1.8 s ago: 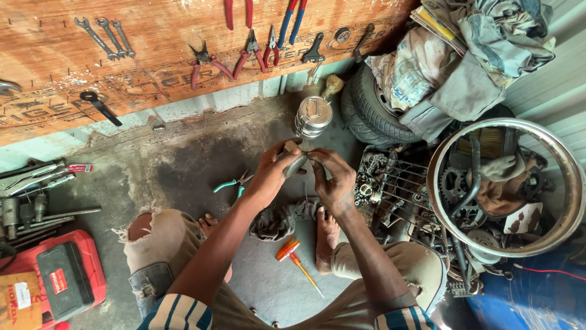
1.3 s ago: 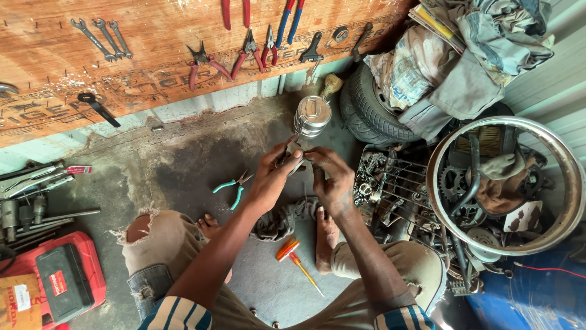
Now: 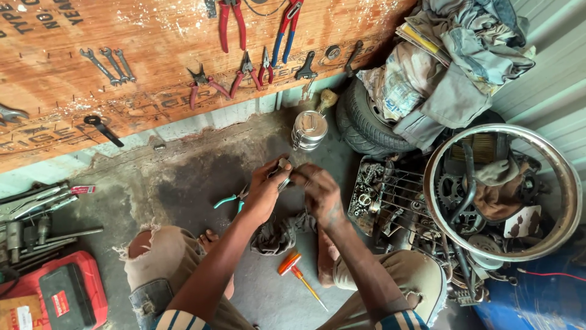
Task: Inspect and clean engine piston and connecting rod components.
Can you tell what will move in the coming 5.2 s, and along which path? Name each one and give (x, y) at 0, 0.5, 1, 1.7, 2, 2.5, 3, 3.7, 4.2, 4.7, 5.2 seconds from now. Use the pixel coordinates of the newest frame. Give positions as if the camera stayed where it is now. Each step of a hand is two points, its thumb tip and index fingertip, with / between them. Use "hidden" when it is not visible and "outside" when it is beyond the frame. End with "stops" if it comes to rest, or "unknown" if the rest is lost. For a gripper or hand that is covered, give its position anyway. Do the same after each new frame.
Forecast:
small dark piece of sandpaper: (294, 174) (299, 169) (314, 171) (299, 170) (293, 171) (288, 173) (293, 170) (295, 169) (293, 170) stops
right hand: (307, 187)/(292, 177) (316, 187)/(297, 173) (317, 169)/(321, 152) (308, 176)/(301, 169) (309, 187)/(291, 172) (304, 190)/(290, 173) (312, 184)/(297, 168) (312, 181)/(298, 165) (310, 179)/(297, 166) (309, 181)/(298, 167) (298, 189)/(289, 176)

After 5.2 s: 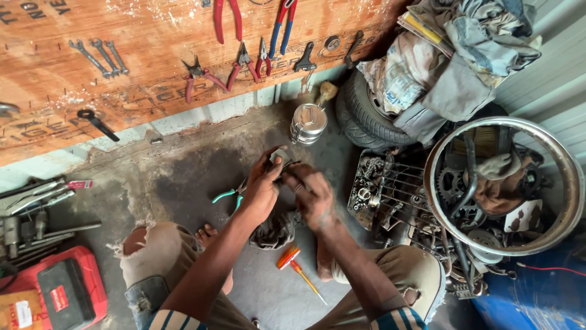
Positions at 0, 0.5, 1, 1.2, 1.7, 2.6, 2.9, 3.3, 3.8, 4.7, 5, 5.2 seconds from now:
right hand: (296, 185)/(287, 172) (294, 189)/(284, 177) (300, 189)/(284, 175) (309, 185)/(296, 168) (306, 176)/(295, 167) (314, 178)/(299, 162) (305, 190)/(290, 171) (313, 180)/(299, 161) (311, 178)/(297, 162) (299, 192)/(287, 178) (299, 194)/(284, 178) (307, 191)/(289, 173)

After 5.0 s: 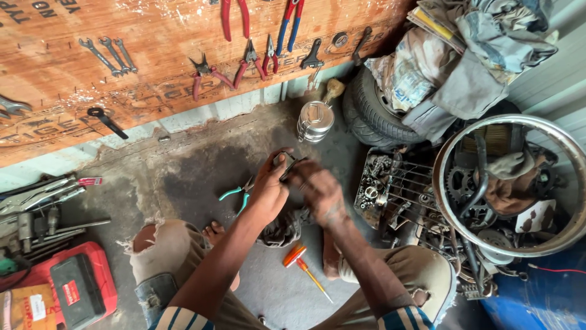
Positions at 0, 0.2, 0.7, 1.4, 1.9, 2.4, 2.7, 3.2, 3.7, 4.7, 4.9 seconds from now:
left hand: (284, 159)/(290, 151) (282, 159)/(289, 151) (284, 161)/(290, 152) (285, 157)/(290, 152) (282, 154)/(289, 151) (282, 157)/(289, 153) (283, 155)/(291, 153) (283, 155)/(290, 152) (284, 156)/(291, 153) (280, 156)/(281, 149) (280, 157)/(277, 151)
right hand: (302, 194)/(287, 177) (311, 190)/(293, 172) (308, 186)/(296, 171) (317, 181)/(302, 162) (309, 189)/(295, 168) (310, 185)/(292, 171) (312, 183)/(297, 164) (314, 186)/(300, 165) (311, 188)/(296, 167) (312, 185)/(306, 182) (308, 183)/(293, 170)

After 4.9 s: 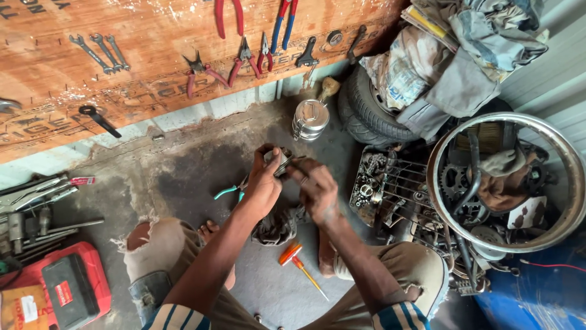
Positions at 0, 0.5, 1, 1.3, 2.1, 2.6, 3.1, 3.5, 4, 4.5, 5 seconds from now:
small dark piece of sandpaper: (289, 162) (306, 162) (296, 158) (295, 160) (291, 162) (295, 160) (297, 156) (290, 162) stops
right hand: (304, 182)/(289, 168) (307, 163)/(307, 153) (305, 169)/(299, 159) (310, 172)/(298, 158) (311, 180)/(294, 158) (313, 173)/(298, 157) (314, 177)/(298, 157) (304, 183)/(287, 168) (309, 179)/(295, 166) (310, 180)/(295, 161) (307, 182)/(293, 157)

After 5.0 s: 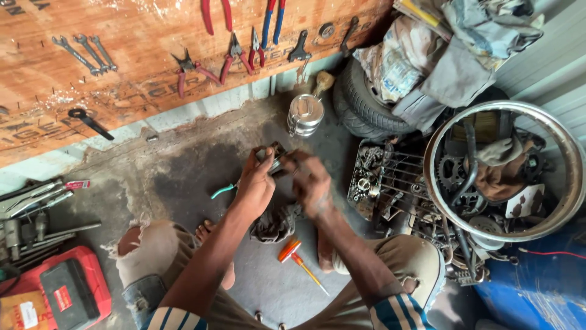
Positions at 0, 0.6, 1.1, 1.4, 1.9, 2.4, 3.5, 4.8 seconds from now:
small dark piece of sandpaper: (284, 159) (278, 162) (282, 161) (288, 154) (291, 151) (289, 152) (288, 155) (301, 156)
right hand: (301, 179)/(286, 154) (293, 185)/(278, 166) (297, 178)/(281, 165) (300, 172)/(286, 159) (295, 178)/(284, 159) (300, 178)/(283, 160) (304, 173)/(290, 155) (302, 157)/(303, 146)

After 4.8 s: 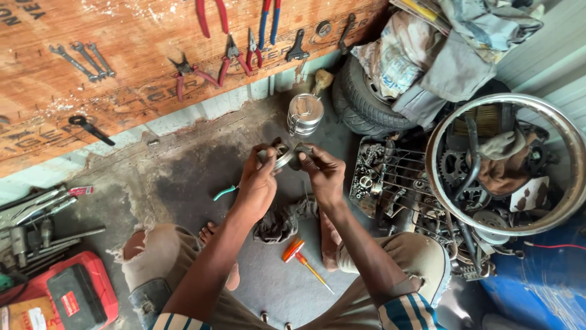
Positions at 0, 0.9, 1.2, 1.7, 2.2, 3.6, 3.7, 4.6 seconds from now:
small dark piece of sandpaper: (299, 155) (285, 158) (283, 160) (283, 161) (287, 158) (281, 162) stops
left hand: (271, 155)/(272, 150) (272, 153)/(265, 150) (267, 153)/(262, 152) (268, 155)/(262, 152) (269, 155)/(260, 153) stops
right hand: (301, 157)/(301, 145) (299, 177)/(282, 164) (297, 183)/(282, 165) (300, 182)/(284, 159) (303, 174)/(288, 152) (302, 178)/(283, 158) (296, 181)/(278, 163) (295, 180)/(281, 162)

